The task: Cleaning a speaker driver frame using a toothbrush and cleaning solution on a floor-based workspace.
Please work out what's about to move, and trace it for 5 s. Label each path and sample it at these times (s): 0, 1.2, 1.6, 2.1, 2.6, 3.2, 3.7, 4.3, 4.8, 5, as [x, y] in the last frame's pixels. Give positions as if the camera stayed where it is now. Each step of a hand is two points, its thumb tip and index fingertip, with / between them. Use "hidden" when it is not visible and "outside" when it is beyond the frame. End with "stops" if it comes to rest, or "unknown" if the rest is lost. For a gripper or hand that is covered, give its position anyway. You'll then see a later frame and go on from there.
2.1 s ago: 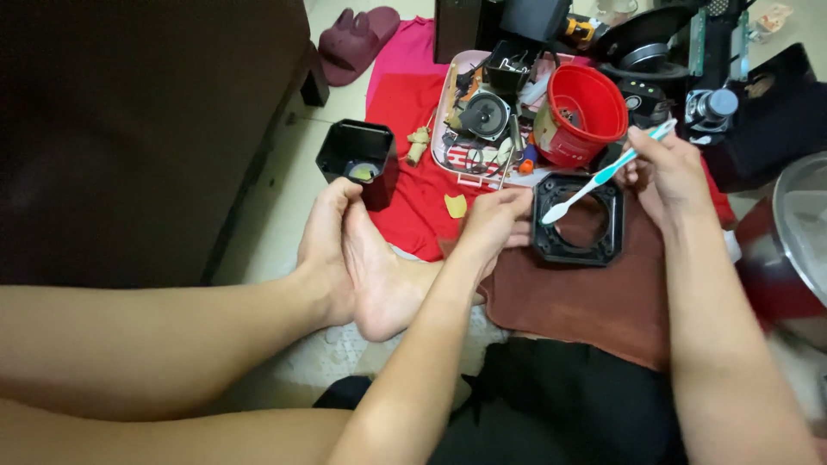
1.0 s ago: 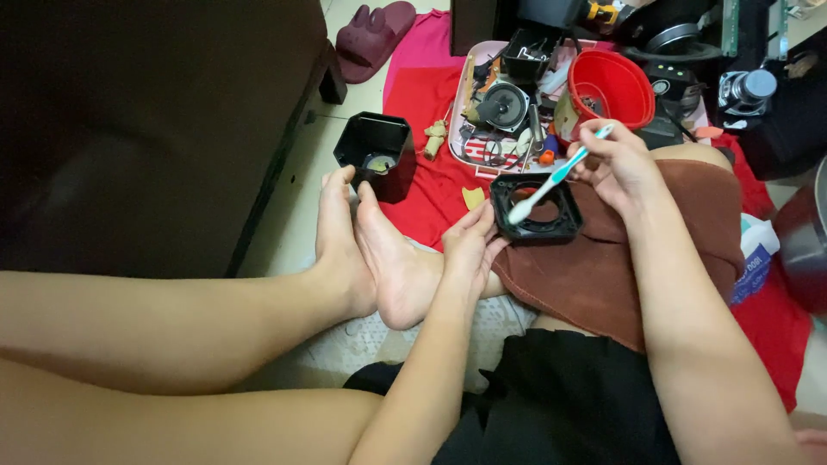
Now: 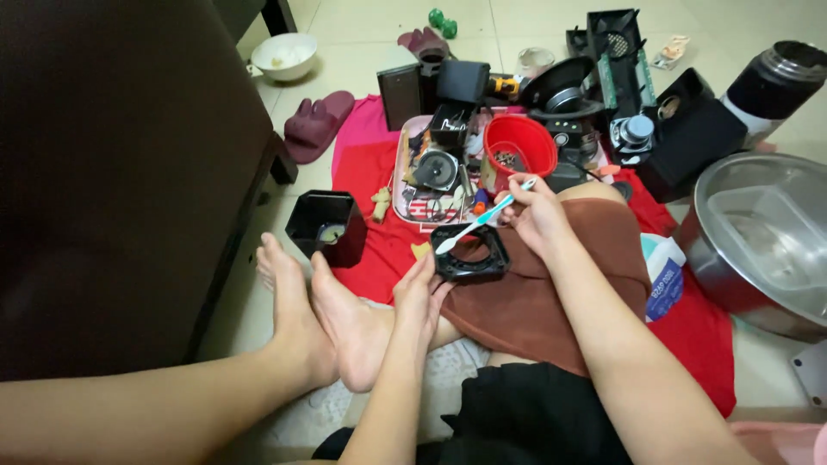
white and teal toothbrush: [486, 217] [503, 219] [491, 211] [493, 219] [491, 212] [492, 210] [512, 208] [549, 205] [562, 195] [554, 203]
black octagonal speaker frame: [469, 252] [472, 247] [473, 246] [473, 245] [469, 239] [451, 242] [442, 247] [482, 241] stops
left hand: [432, 253]/[434, 249] [432, 248]/[435, 242] [431, 249]/[435, 242] [431, 248]/[435, 242] [431, 249]/[434, 243] [419, 242]/[439, 254] [414, 243]/[437, 250] [472, 263]/[480, 263] stops
right hand: [511, 180]/[513, 175] [520, 169]/[517, 172] [518, 168]/[514, 172] [512, 172]/[506, 174] [521, 170]/[513, 174] [523, 170]/[513, 176] [539, 165]/[531, 170] [568, 157]/[571, 143] [594, 155]/[596, 145] [574, 161]/[576, 150]

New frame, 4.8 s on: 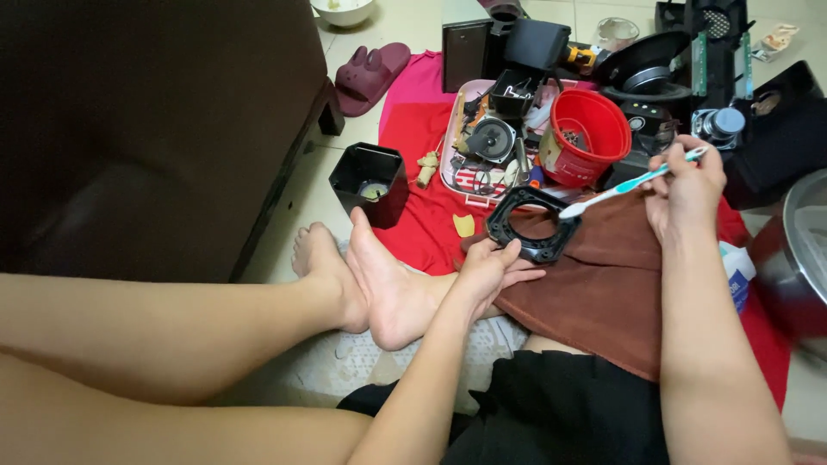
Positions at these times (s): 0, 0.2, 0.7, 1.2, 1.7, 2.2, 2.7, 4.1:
white and teal toothbrush: [629, 186] [618, 194] [628, 191] [650, 175] [677, 170] [697, 156] [663, 151] [601, 192]
black octagonal speaker frame: [532, 223] [532, 224] [535, 222] [510, 210] [560, 244] [592, 209] [549, 194] [527, 222]
left hand: [516, 243]/[526, 242] [516, 244]/[528, 243] [517, 242]/[527, 243] [495, 236]/[500, 226] [523, 249]/[518, 239] [561, 192]/[549, 210] [527, 178]/[515, 205] [486, 214]/[499, 228]
right hand: [677, 147]/[682, 136] [653, 150]/[658, 139] [668, 148]/[676, 138] [718, 132]/[724, 131] [759, 147]/[748, 143] [770, 155]/[762, 146] [739, 152]/[719, 148] [640, 142]/[647, 123]

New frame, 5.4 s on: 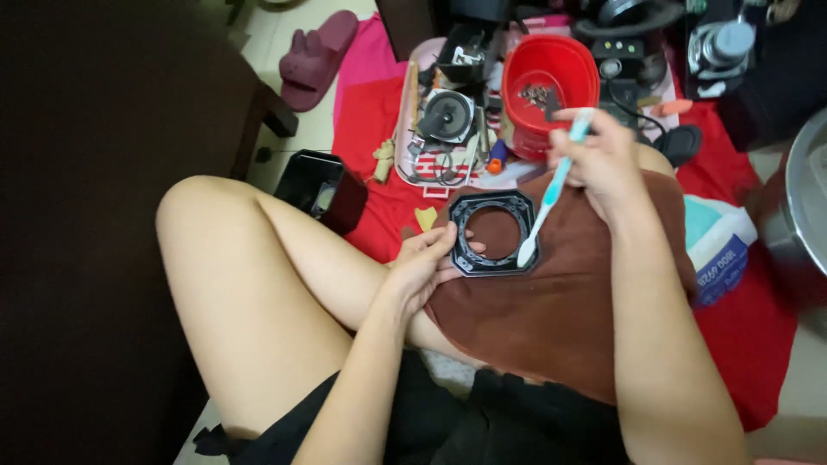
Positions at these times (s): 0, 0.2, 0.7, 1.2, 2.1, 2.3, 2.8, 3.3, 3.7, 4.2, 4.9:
white and teal toothbrush: [553, 191] [564, 186] [590, 173] [532, 177] [531, 180] [568, 181] [546, 199] [543, 205] [543, 202] [545, 197] [531, 193]
black octagonal speaker frame: [494, 232] [487, 235] [491, 259] [476, 236] [498, 236] [511, 256] [499, 265] [499, 265] [499, 265] [504, 266] [503, 257]
yellow-handled screwdriver: hidden hidden hidden hidden hidden hidden [468, 183] [458, 159] [466, 159] [449, 172] [449, 172]
left hand: [455, 224]/[464, 231] [450, 222]/[458, 229] [451, 241]/[462, 264] [450, 249]/[463, 243] [468, 244]/[478, 243] [483, 265]/[484, 276] [459, 185]/[441, 180] [473, 185]/[458, 186] [463, 168]/[439, 149] [496, 313]/[459, 239] [495, 296]/[449, 239]
right hand: [553, 132]/[559, 112] [576, 125]/[582, 109] [621, 118]/[624, 115] [573, 148]/[589, 144] [564, 155]/[569, 157] [607, 150]/[610, 139] [583, 172]/[579, 170] [578, 175]/[573, 174] [582, 170]/[579, 168] [575, 167]/[597, 145] [555, 168]/[574, 144]

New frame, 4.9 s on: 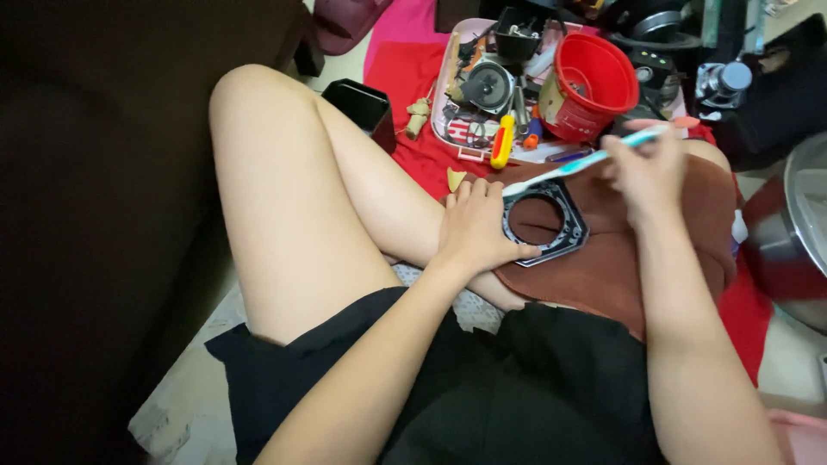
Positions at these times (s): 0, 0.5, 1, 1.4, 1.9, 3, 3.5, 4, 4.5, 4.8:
white and teal toothbrush: [580, 164] [583, 167] [601, 163] [572, 166] [586, 166] [586, 165] [582, 165] stops
right hand: [612, 142]/[634, 125] [615, 144]/[638, 131] [641, 141]/[656, 130] [607, 144]/[625, 134] [627, 143]/[642, 131] [627, 142]/[639, 132] [620, 142]/[637, 132] [610, 144]/[627, 135] [624, 143]/[640, 131] [615, 144]/[632, 135]

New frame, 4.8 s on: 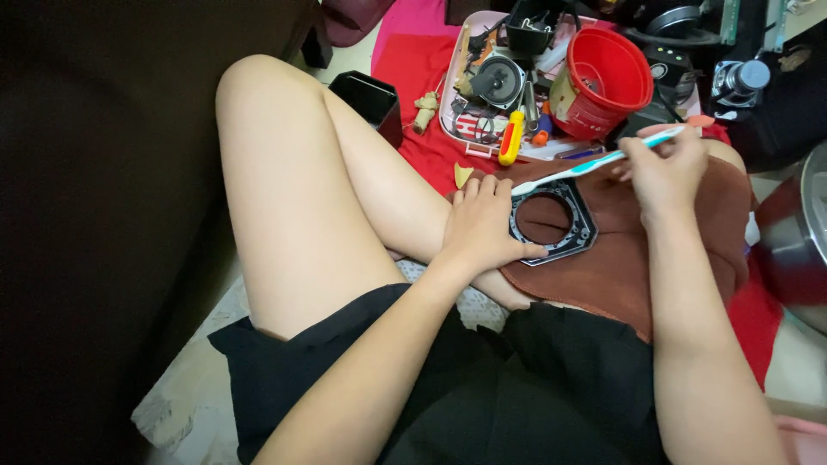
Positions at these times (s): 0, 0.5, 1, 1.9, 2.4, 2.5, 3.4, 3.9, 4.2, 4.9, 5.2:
white and teal toothbrush: [589, 167] [604, 164] [638, 160] [653, 169] [658, 167] [668, 181] [628, 160] [603, 167] [596, 172] [595, 183] [603, 179]
right hand: [630, 142]/[648, 133] [648, 141]/[663, 130] [683, 139]/[700, 122] [710, 117]/[700, 118] [733, 114]/[702, 119] [731, 116]/[699, 118] [696, 115]/[676, 122] [660, 125]/[648, 128] [652, 126]/[633, 132] [647, 127]/[628, 136] [658, 124]/[639, 135]

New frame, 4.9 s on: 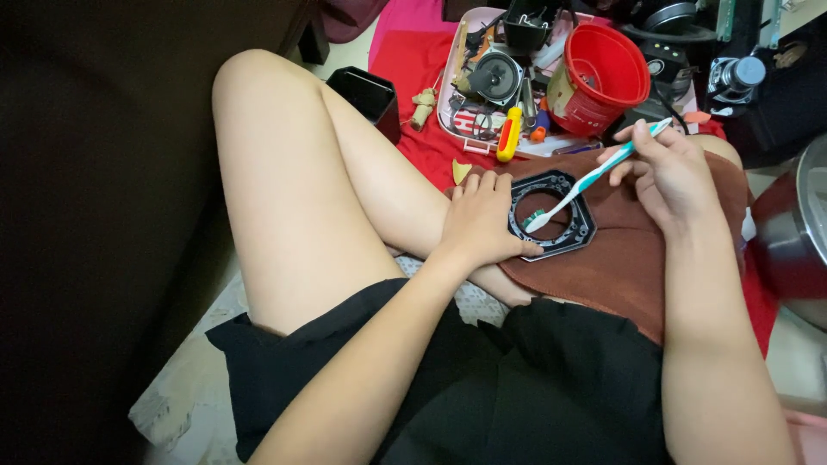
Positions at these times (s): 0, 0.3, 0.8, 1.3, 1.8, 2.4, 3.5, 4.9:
white and teal toothbrush: [592, 178] [600, 175] [599, 175] [606, 185] [591, 182] [594, 189] [605, 158] [647, 157]
left hand: [535, 251]/[505, 182] [535, 251]/[504, 184] [550, 262]/[499, 163] [522, 273]/[493, 202] [521, 267]/[486, 180] stops
right hand: [643, 122]/[625, 132] [654, 120]/[636, 131] [652, 122]/[639, 134] [651, 120]/[634, 140] [645, 124]/[628, 143] [634, 128]/[620, 146] [669, 120]/[648, 129] [705, 96]/[683, 115]

